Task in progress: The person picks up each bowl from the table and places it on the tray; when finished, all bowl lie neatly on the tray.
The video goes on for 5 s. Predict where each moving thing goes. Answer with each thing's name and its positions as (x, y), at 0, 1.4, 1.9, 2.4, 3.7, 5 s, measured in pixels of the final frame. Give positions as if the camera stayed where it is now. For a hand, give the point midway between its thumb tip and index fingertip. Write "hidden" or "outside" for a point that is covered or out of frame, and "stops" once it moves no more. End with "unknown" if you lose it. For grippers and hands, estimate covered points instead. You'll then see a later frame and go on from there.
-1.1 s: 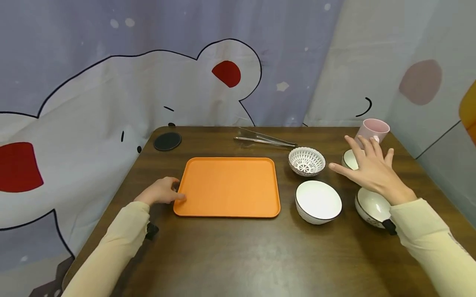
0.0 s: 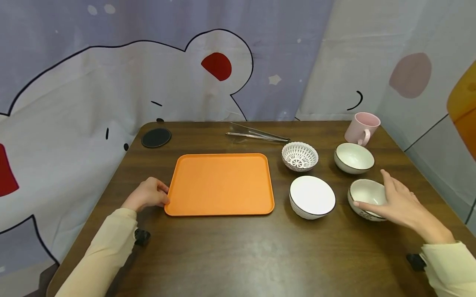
white bowl with floral pattern: (370, 200) (369, 191) (366, 180) (357, 172) (321, 155) (293, 150)
right hand: (365, 184) (362, 189) (361, 178) (350, 170) (316, 155) (289, 149)

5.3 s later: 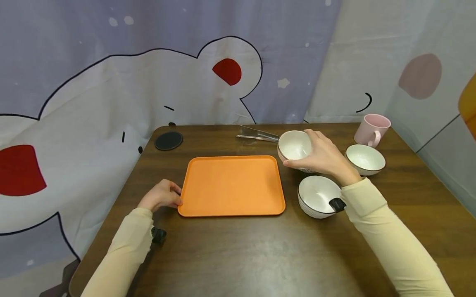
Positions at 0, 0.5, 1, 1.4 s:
white bowl with floral pattern: (295, 148) (282, 146) (271, 146) (259, 149)
right hand: (291, 148) (278, 147) (266, 148) (255, 150)

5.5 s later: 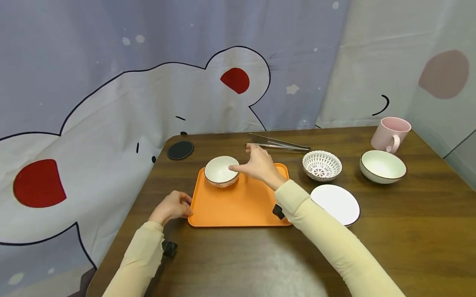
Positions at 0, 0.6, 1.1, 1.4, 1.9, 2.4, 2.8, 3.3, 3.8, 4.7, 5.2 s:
right hand: (235, 156) (252, 149) (262, 145) (270, 144) (287, 144) (305, 145) (317, 144) (335, 144) (350, 148) (369, 159) (376, 162)

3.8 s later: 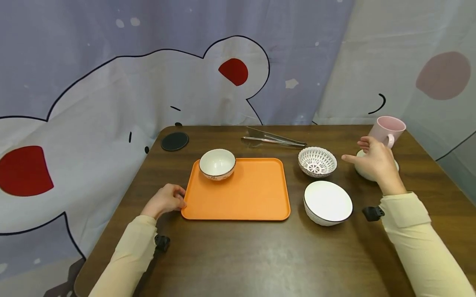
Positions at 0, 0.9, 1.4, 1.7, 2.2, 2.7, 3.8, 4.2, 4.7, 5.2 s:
pale greenish-white bowl with dark rim: (377, 166) (374, 165) (374, 165) (374, 165) (374, 165) (376, 162) (370, 158) (362, 159) (351, 160) (339, 163)
right hand: (346, 146) (364, 158) (371, 161) (372, 164) (372, 165) (373, 162) (367, 159) (359, 159) (347, 161) (336, 163)

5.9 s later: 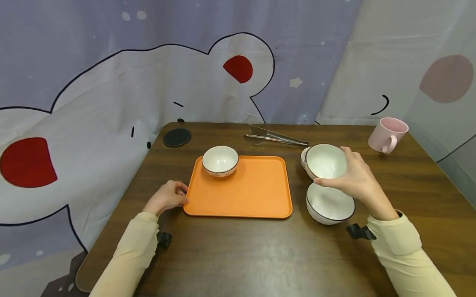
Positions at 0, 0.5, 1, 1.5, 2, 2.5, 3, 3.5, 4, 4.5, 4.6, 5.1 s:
pale greenish-white bowl with dark rim: (326, 164) (310, 165) (296, 167) (282, 171) (273, 172) (266, 169) (264, 163) stops
right hand: (324, 163) (307, 164) (293, 168) (283, 171) (272, 172) (266, 169) (263, 163) (263, 159) (264, 156) (267, 158) (268, 160) (274, 167)

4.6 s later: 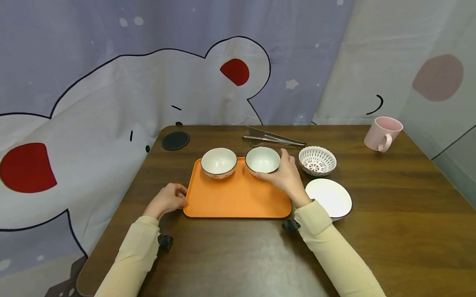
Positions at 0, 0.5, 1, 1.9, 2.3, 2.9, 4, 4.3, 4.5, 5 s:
bright white bowl with black rim: (328, 200) (328, 200) (328, 200) (328, 200) (328, 200) (328, 200) (326, 199) (324, 200) (322, 198) (317, 195)
right hand: (266, 160) (273, 167) (277, 173) (292, 176) (304, 177) (319, 183) (321, 199) (320, 199) (319, 198) (313, 194)

